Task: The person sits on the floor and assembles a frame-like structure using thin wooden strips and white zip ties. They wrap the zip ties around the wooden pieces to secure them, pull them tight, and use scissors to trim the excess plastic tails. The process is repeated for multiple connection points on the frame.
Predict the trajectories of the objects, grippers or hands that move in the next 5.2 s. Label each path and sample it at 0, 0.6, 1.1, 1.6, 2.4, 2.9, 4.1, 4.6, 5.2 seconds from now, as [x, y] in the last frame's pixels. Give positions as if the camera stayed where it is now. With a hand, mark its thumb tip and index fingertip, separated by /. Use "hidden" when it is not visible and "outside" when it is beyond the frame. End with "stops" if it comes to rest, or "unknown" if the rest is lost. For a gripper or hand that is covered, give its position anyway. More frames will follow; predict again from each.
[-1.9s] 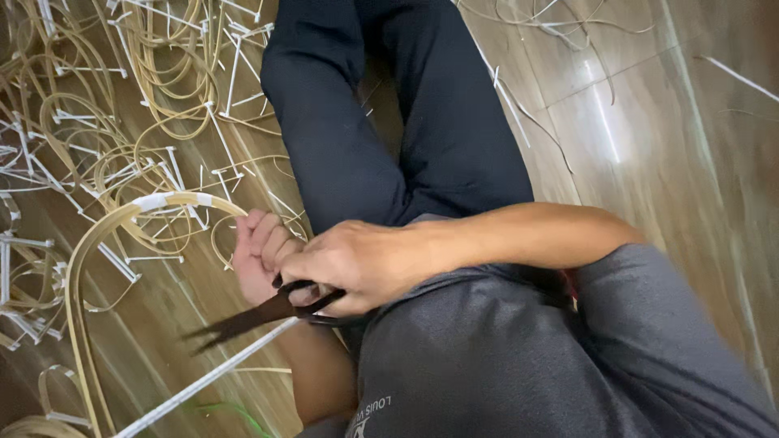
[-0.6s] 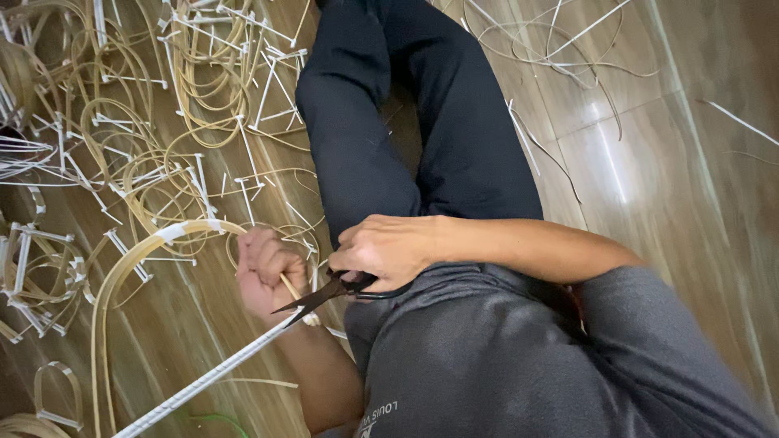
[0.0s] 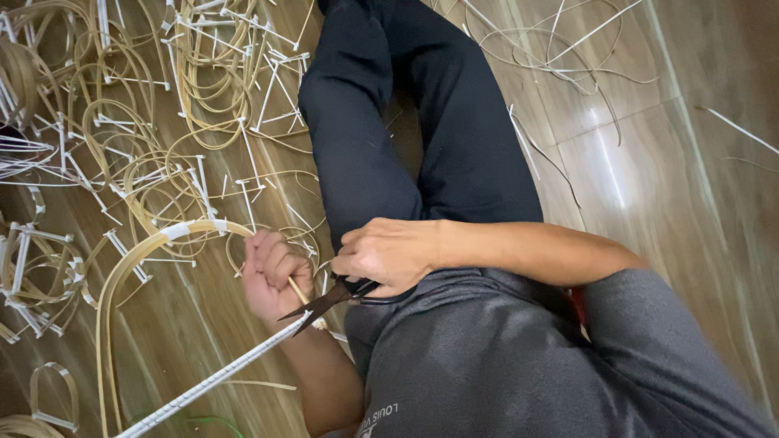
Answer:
black scissors: [335, 296] [346, 296] [347, 310] [340, 312] [345, 254] [308, 269] [367, 271] [370, 265] [386, 273]
arched wooden frame with white crossbars: [148, 246] [149, 245] [160, 258] [173, 249] [74, 226] [229, 241] [243, 176] [233, 178] [216, 176]
left hand: [246, 235]/[251, 248] [253, 235]/[259, 244] [190, 243]/[211, 261] [209, 239]/[228, 249] [224, 208]/[248, 215] [203, 224]/[192, 212] [294, 298]/[289, 299] [298, 308]/[293, 301] [282, 302]/[277, 291]
right hand: [361, 304]/[356, 271] [371, 304]/[374, 277] [363, 335]/[377, 308] [355, 342]/[364, 307] [337, 302]/[346, 277] [298, 325]/[302, 288] [375, 295]/[408, 328] [380, 279]/[413, 304] [391, 287]/[438, 304]

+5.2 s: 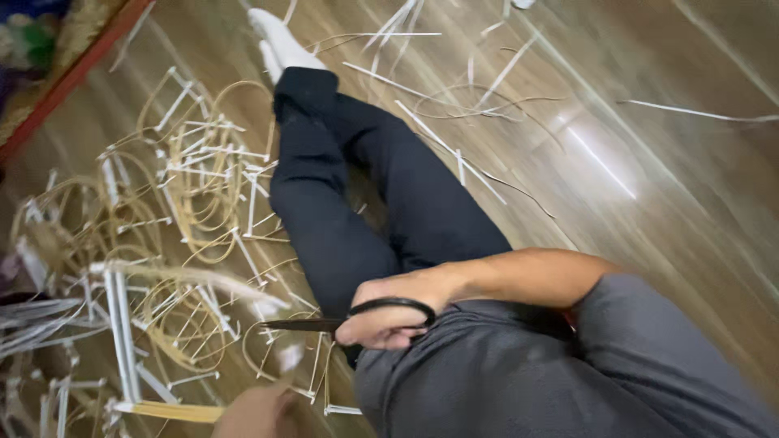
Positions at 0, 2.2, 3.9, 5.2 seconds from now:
black scissors: [344, 325] [510, 243] stops
arched wooden frame with white crossbars: [207, 280] hidden [284, 274] [210, 309]
long white plastic strip: [399, 86] [399, 86] [454, 98] [290, 242]
short white plastic strip: [460, 167] [475, 143] [563, 196] [563, 196]
right hand: [345, 335]/[397, 341] [489, 138]/[490, 141] [484, 130]/[492, 116] [247, 334]/[231, 305]

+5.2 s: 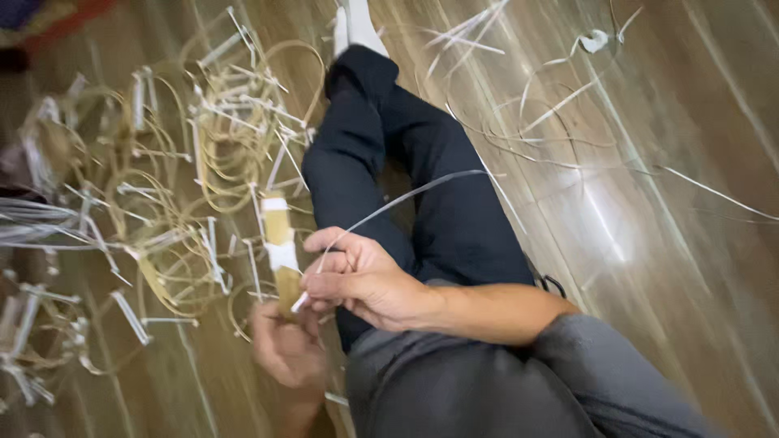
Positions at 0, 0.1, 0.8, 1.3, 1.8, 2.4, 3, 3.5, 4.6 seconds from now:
arched wooden frame with white crossbars: [281, 253] [284, 260] [318, 268] [333, 271] [333, 273] [337, 271] [345, 272] [343, 269] [336, 279]
long white plastic strip: [383, 209] [403, 205] [425, 212] [410, 201] [342, 341] [337, 334] [337, 324] [334, 320] [335, 331]
left hand: [290, 322]/[294, 311] [302, 317]/[304, 311] [317, 325]/[327, 325] [326, 330]/[334, 333] [318, 332]/[324, 329] [322, 326]/[330, 328] [329, 328]/[335, 332] [327, 331]/[341, 330] [326, 332]/[339, 346]
right hand: [325, 279]/[312, 251] [322, 284]/[315, 254] [369, 314]/[355, 273] [349, 349]/[338, 328] [360, 358]/[364, 357] [359, 355]/[361, 352] [357, 334]/[366, 330] [353, 328]/[363, 327] [356, 332]/[370, 327]

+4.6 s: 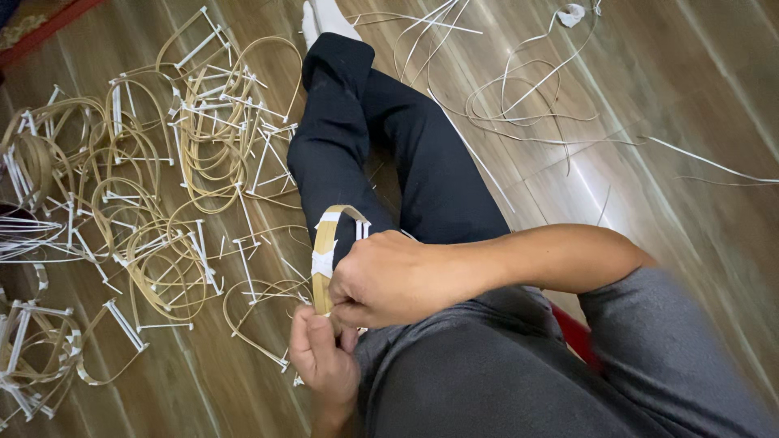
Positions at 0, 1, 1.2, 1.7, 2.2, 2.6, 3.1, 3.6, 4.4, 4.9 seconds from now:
arched wooden frame with white crossbars: [323, 262] [319, 262] [322, 258] [296, 257] [441, 265] [229, 266] [266, 232] [241, 251] [305, 241] [319, 243]
long white plastic strip: [326, 315] [318, 320] [320, 316] [320, 287] [234, 280] [312, 258] [277, 296] [318, 288] [441, 243] [324, 300]
left hand: [315, 315]/[330, 328] [303, 315]/[321, 328] [305, 311]/[319, 326] [287, 314]/[303, 317] [392, 312]/[398, 330] [233, 333]/[232, 323] [283, 295]/[293, 286] [233, 309]/[256, 306] [295, 297]/[309, 308] [303, 297]/[315, 304]
right hand: [345, 311]/[359, 306] [335, 322]/[338, 314] [336, 320]/[338, 313] [352, 268]/[353, 263] [274, 257]/[263, 259] [337, 259]/[338, 259] [328, 302]/[339, 302] [356, 290]/[380, 288] [347, 320]/[328, 274] [334, 304]/[337, 300]

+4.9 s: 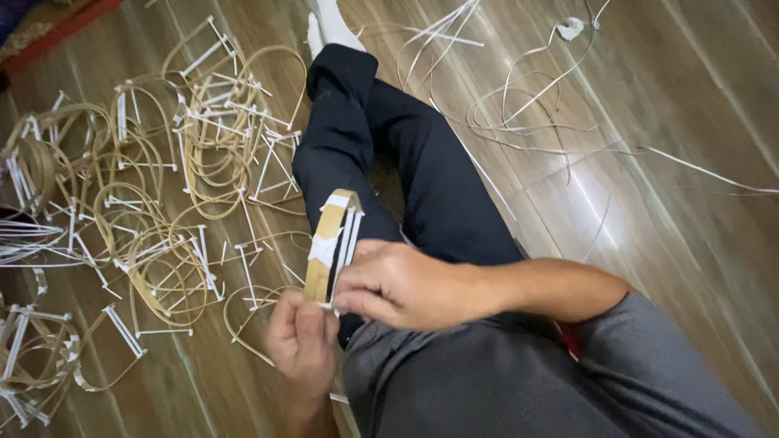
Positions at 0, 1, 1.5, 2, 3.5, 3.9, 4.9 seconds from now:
arched wooden frame with white crossbars: [323, 249] [341, 252] [337, 254] [334, 251] [392, 273] [349, 232] [332, 214]
long white plastic strip: [329, 307] [423, 239] [428, 241] [337, 306] [316, 297] [276, 284] [333, 280]
left hand: [307, 303]/[319, 311] [318, 306]/[333, 312] [324, 310]/[334, 321] [313, 307]/[331, 318] [342, 319]/[363, 329] [329, 294]/[345, 293] [304, 267]/[311, 278]
right hand: [340, 311]/[342, 306] [348, 303]/[357, 288] [349, 308]/[364, 297] [353, 311]/[360, 301] [301, 290]/[285, 273] [380, 311]/[366, 274] [348, 358]/[340, 349]

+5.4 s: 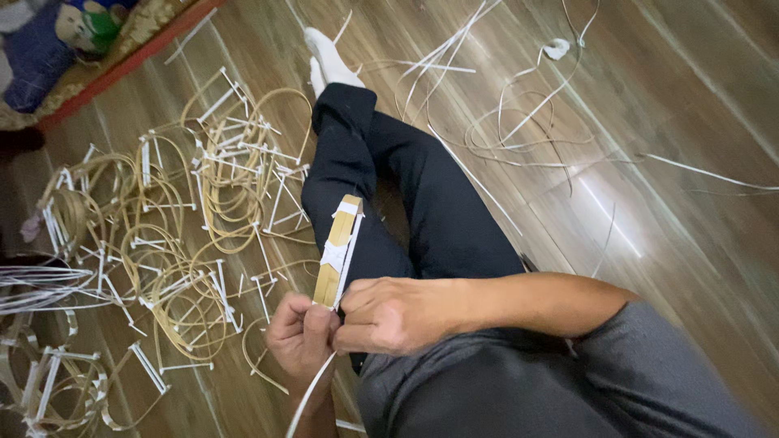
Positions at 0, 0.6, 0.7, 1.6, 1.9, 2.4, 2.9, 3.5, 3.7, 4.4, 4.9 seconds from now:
arched wooden frame with white crossbars: [335, 254] [168, 276] [286, 248] [393, 267] [402, 274] [350, 244] [345, 235] [341, 228] [342, 232] [293, 242] [267, 242]
long white plastic strip: [319, 375] [316, 205] [333, 235] [333, 305] [335, 311] [334, 271] [294, 357] [304, 324] [306, 325] [366, 326] [387, 347]
left hand: [314, 306]/[320, 316] [214, 318]/[230, 328] [292, 302]/[299, 313] [353, 322]/[368, 324] [360, 330]/[380, 315] [342, 307]/[352, 308] [353, 302]/[348, 295] [350, 310]/[350, 308] [345, 309]/[344, 309] [313, 298]/[310, 289] [313, 297]/[306, 304]
right hand: [360, 352]/[344, 347] [492, 250]/[479, 190] [440, 282]/[424, 240] [317, 304]/[313, 305] [320, 313]/[314, 306] [382, 314]/[368, 269] [336, 324]/[316, 314] [337, 317]/[306, 297] [335, 320]/[291, 289] [355, 297]/[339, 253] [366, 318]/[390, 308]

